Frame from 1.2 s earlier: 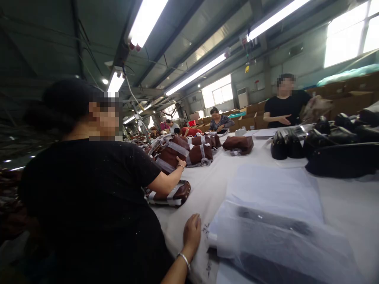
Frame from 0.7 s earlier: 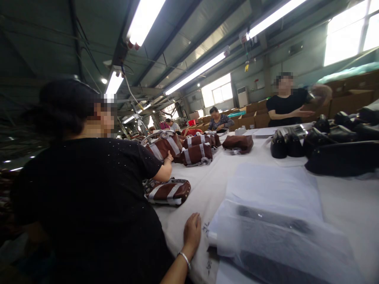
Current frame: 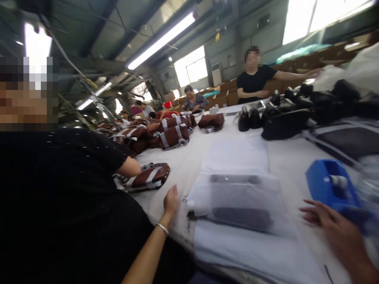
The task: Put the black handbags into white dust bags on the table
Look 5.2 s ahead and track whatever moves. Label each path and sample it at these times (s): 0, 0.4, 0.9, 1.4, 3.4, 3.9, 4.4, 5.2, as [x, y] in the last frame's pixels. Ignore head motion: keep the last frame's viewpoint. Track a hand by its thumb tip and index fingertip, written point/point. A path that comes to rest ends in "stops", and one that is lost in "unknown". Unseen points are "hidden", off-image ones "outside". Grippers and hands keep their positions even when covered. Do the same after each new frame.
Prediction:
handbag wrapped in white dust bag: [237, 202] [237, 202] [232, 196] [229, 192] [226, 127] stops
black handbag with tag: hidden hidden hidden hidden [246, 113] [246, 109] [243, 101] [232, 189]
left hand: [178, 189]/[178, 186] [229, 196]/[227, 179] [225, 210]/[226, 191] [219, 206]/[225, 196] unknown

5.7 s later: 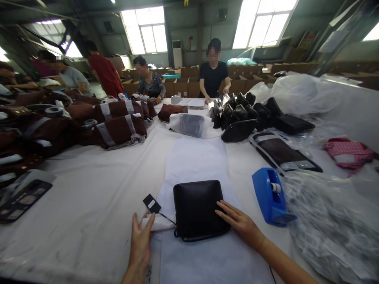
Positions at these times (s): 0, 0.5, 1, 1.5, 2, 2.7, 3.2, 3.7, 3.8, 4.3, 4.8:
white dust bag sheet: [200, 243] [200, 243] [199, 181] [199, 180] [201, 177] [202, 174] [205, 174] [200, 199] [199, 202] [202, 214] [207, 234]
left hand: [154, 215]/[136, 210] [194, 219]/[198, 203] [197, 219]/[197, 206] [190, 206]/[192, 191] [189, 160]/[190, 152] [184, 154]/[183, 154] [189, 171]/[187, 172] [185, 205]/[189, 200] [185, 213]/[189, 208] [180, 230]/[188, 226] [199, 239]/[202, 223]
right hand: [233, 218]/[218, 212] [220, 162]/[220, 157] [214, 152]/[216, 152] [217, 149]/[216, 150] [218, 149]/[218, 146] [226, 152]/[225, 151] [209, 167]/[203, 160] [226, 206]/[217, 201] [227, 212]/[218, 205] [222, 221]/[209, 218] [220, 227]/[208, 223]

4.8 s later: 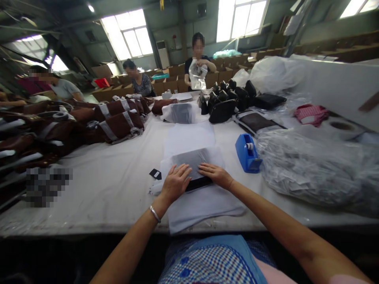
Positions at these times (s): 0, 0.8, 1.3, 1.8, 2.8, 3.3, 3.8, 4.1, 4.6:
white dust bag sheet: [197, 177] [199, 187] stops
left hand: [190, 178]/[192, 170] [195, 185]/[198, 174] stops
right hand: [206, 173]/[198, 172] [214, 218]/[210, 209] [212, 207]/[211, 208] [200, 218]/[198, 213] [188, 227]/[186, 223] [187, 220]/[188, 222] [195, 221]/[192, 220] [192, 221]/[195, 221] [192, 215]/[192, 216]

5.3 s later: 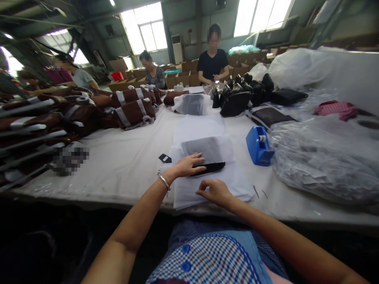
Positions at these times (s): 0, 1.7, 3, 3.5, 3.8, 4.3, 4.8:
white dust bag sheet: [207, 172] [202, 166] [207, 173] [203, 168] [212, 167] [206, 172] [205, 172]
left hand: [204, 169]/[205, 162] [195, 171]/[193, 172] [203, 175]/[198, 175] [197, 178]/[197, 175] [204, 183]/[204, 180] [200, 173]/[197, 174] [198, 174]/[196, 174]
right hand: [198, 192]/[201, 192] [210, 183]/[207, 181] [207, 196]/[205, 196] [207, 179]/[205, 179] unknown

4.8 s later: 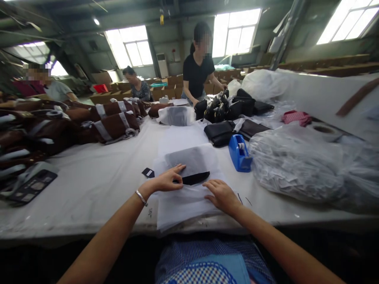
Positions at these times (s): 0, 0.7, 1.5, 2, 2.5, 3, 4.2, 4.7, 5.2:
white dust bag sheet: [189, 183] [184, 172] [183, 165] [182, 162] [183, 160] [184, 160] [183, 167] stops
left hand: [183, 186]/[181, 186] [177, 178]/[178, 179] [172, 174]/[171, 171] [170, 169]/[171, 167] [167, 163]/[170, 165] [178, 162]/[182, 158] [185, 170]/[190, 162] stops
right hand: [206, 193]/[203, 186] [203, 170]/[202, 169] [199, 158]/[199, 159] [198, 154]/[198, 156] [198, 150]/[198, 155] [196, 152]/[199, 155] [244, 150]/[245, 155] [248, 151]/[247, 153] [248, 168]/[246, 171]

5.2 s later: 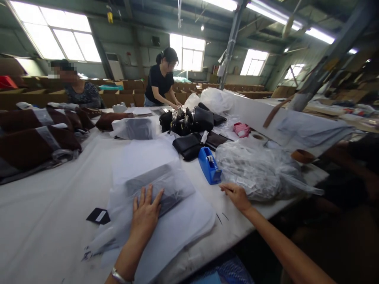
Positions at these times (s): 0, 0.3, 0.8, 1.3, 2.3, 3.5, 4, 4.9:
white dust bag sheet: [151, 198] [150, 197] [152, 195] [153, 194] [150, 199] [147, 195] [143, 197] [146, 195]
left hand: [157, 204]/[162, 190] [156, 203]/[158, 186] [155, 202]/[155, 184] [155, 201]/[155, 184] [156, 203]/[153, 187] [136, 194]/[137, 180] [131, 196]/[127, 179] [151, 184]/[147, 170]
right hand: [222, 186]/[220, 187] [203, 188]/[199, 190] [163, 180]/[167, 177] [162, 174]/[167, 166] [215, 164]/[216, 165] [173, 187]/[175, 188] [140, 192]/[142, 188] [180, 173]/[178, 169]

